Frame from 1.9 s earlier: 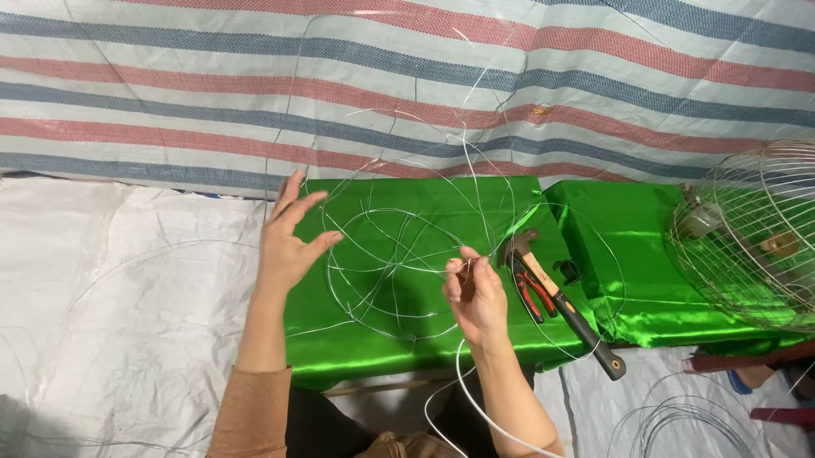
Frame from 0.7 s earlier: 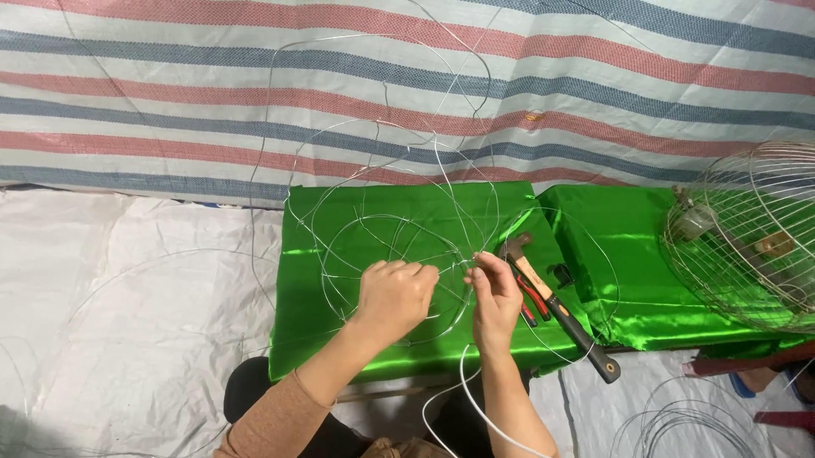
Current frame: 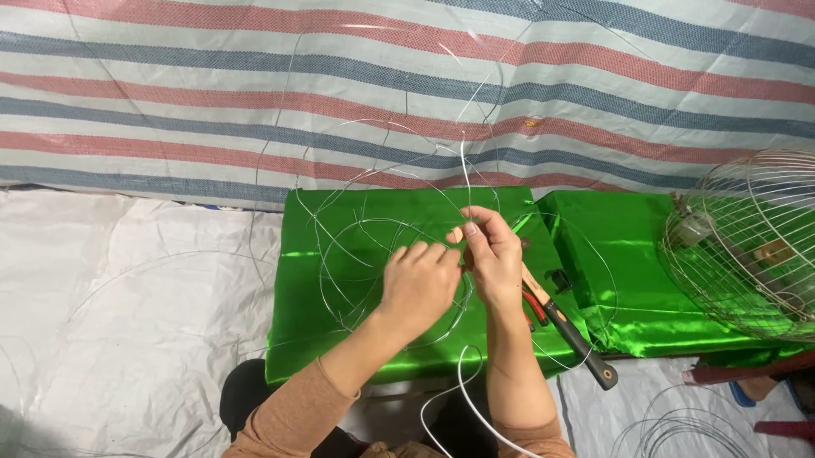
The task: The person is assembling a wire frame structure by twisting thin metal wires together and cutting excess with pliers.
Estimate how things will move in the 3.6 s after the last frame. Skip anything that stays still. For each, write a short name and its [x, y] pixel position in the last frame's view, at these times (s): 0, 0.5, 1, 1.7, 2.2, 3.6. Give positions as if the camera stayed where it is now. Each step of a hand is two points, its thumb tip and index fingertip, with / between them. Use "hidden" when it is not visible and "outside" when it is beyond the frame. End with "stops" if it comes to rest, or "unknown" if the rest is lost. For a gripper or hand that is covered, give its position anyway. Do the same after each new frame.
left hand: [454, 266]/[454, 256] [455, 272]/[455, 266] [445, 264]/[440, 277] [445, 271]/[441, 286] [434, 261]/[433, 270] [451, 249]/[450, 263]
right hand: [469, 226]/[463, 211] [484, 244]/[479, 242] [518, 273]/[505, 275] [478, 216]/[478, 205] [518, 230]/[481, 223] [485, 204]/[498, 197]

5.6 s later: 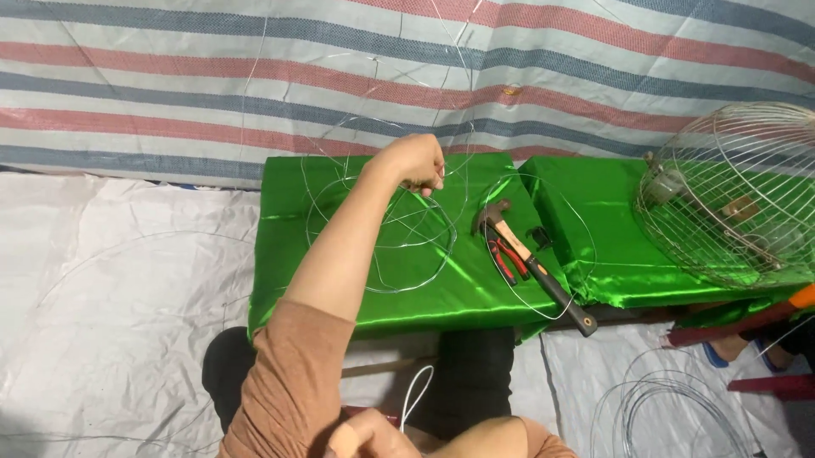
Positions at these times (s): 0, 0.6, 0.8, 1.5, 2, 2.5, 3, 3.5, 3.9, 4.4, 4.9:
silver wire frame: [385, 188] [378, 180] [378, 176] [382, 179] [379, 178] [376, 180] [371, 182] [362, 178] [376, 181] [369, 183] [365, 180]
left hand: [432, 188]/[431, 191] [419, 195]/[416, 193] [413, 194]/[412, 196] [414, 202]/[424, 194] [420, 195]/[420, 195] [409, 200]/[413, 183] [397, 205]/[402, 208] [401, 205]/[410, 211] [408, 212]/[416, 215] [405, 215]/[407, 224] [403, 212]/[403, 220]

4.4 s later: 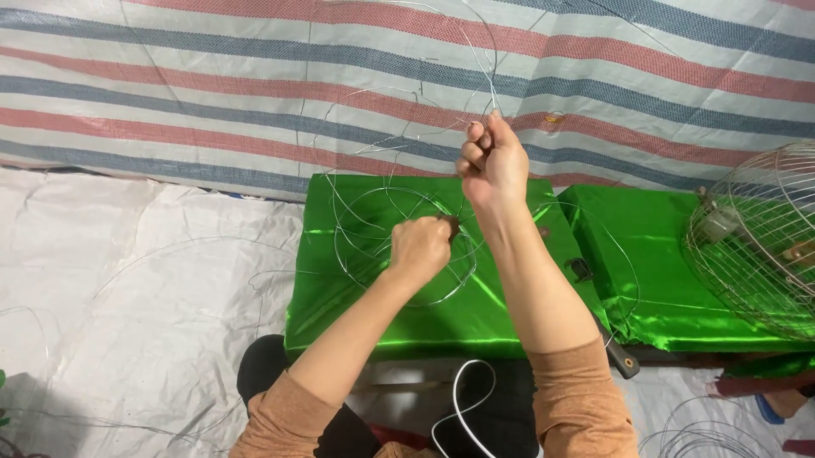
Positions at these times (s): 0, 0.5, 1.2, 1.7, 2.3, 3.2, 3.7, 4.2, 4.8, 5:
left hand: [438, 236]/[440, 245] [436, 234]/[436, 241] [439, 204]/[436, 216] [423, 230]/[414, 220] [431, 229]/[425, 228] [432, 230]/[429, 211] [422, 230]/[423, 235] [417, 233]/[420, 231] [420, 226]/[413, 236] [415, 232]/[416, 226]
right hand: [499, 112]/[495, 136] [466, 106]/[455, 130] [451, 213]/[455, 207] [447, 209]/[450, 208] [462, 221]/[460, 214] [441, 224]/[442, 220] [446, 221]/[441, 215] [446, 224]/[447, 225] [427, 225]/[428, 226] [430, 230]/[431, 227]

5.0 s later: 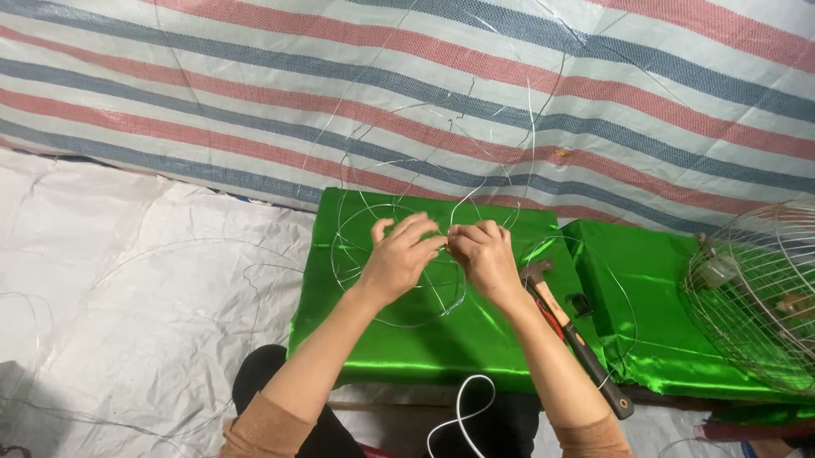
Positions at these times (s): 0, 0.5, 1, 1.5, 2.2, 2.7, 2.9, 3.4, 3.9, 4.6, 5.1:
silver wire frame: [418, 214] [413, 216] [422, 212] [423, 218] [418, 224] [408, 216] [407, 216] [406, 221] [421, 215] [417, 218] [398, 193]
left hand: [434, 249]/[435, 243] [438, 271]/[429, 248] [443, 251]/[445, 259] [453, 247]/[454, 225] [440, 267]/[437, 280] [430, 253]/[437, 266] [430, 253]/[433, 269] [428, 254]/[426, 264] [432, 242]/[435, 245] [423, 218]/[414, 221] [402, 198]/[390, 211]
right hand: [447, 248]/[448, 245] [454, 247]/[459, 236] [499, 213]/[482, 219] [487, 222]/[471, 225] [496, 226]/[499, 210] [510, 258]/[522, 258] [493, 275]/[502, 271] [492, 251]/[500, 244] [481, 255]/[485, 257] [430, 259]/[430, 259] [430, 244]/[428, 241]

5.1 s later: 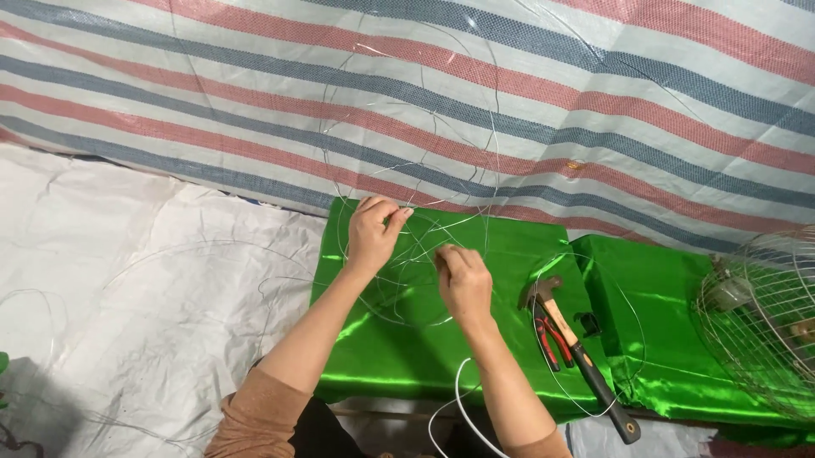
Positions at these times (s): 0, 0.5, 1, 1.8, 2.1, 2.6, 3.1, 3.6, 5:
silver wire frame: [407, 204] [409, 212] [425, 221] [417, 230] [425, 232] [430, 234] [425, 232] stops
red and black pliers: [549, 336] [549, 336] [549, 336] [549, 336] [549, 336] [549, 336] [545, 332] [574, 336] [510, 301]
left hand: [411, 209]/[399, 221] [409, 226]/[402, 232] [428, 246]/[434, 235] [446, 263]/[453, 276] [455, 276]/[460, 288] [446, 270]/[455, 275] [443, 271]/[454, 273] [451, 276]/[460, 278] [456, 277]/[464, 287]
right hand: [438, 255]/[436, 251] [423, 233]/[423, 240] [455, 226]/[447, 224] [527, 271]/[499, 249] [531, 300]/[505, 291] [555, 329]/[564, 334] [534, 350]/[543, 339] [550, 373]/[555, 366] [502, 335]/[510, 335]

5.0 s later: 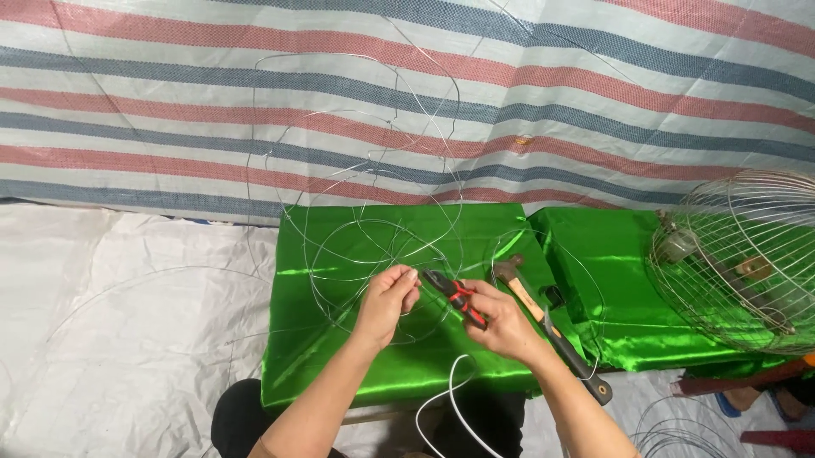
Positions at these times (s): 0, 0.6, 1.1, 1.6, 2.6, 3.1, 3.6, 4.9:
silver wire frame: [369, 235] [375, 250] [373, 246] [372, 243] [376, 252] [376, 249] [375, 245] [378, 242]
red and black pliers: [457, 295] [490, 282] [496, 291] [480, 326] [479, 289] [480, 289] [473, 287] [473, 293]
left hand: [413, 274]/[421, 284] [434, 282]/[440, 294] [435, 278]/[445, 286] [423, 273]/[434, 272] [448, 291]/[456, 300] [440, 289]/[453, 291] [437, 296]/[442, 304] [437, 291]/[450, 284]
right hand: [465, 324]/[473, 323] [514, 234]/[504, 244] [510, 294]/[499, 280] [481, 381]/[456, 330] [532, 315]/[509, 312] [507, 336]/[486, 313] [494, 329]/[472, 309] [486, 337]/[488, 322]

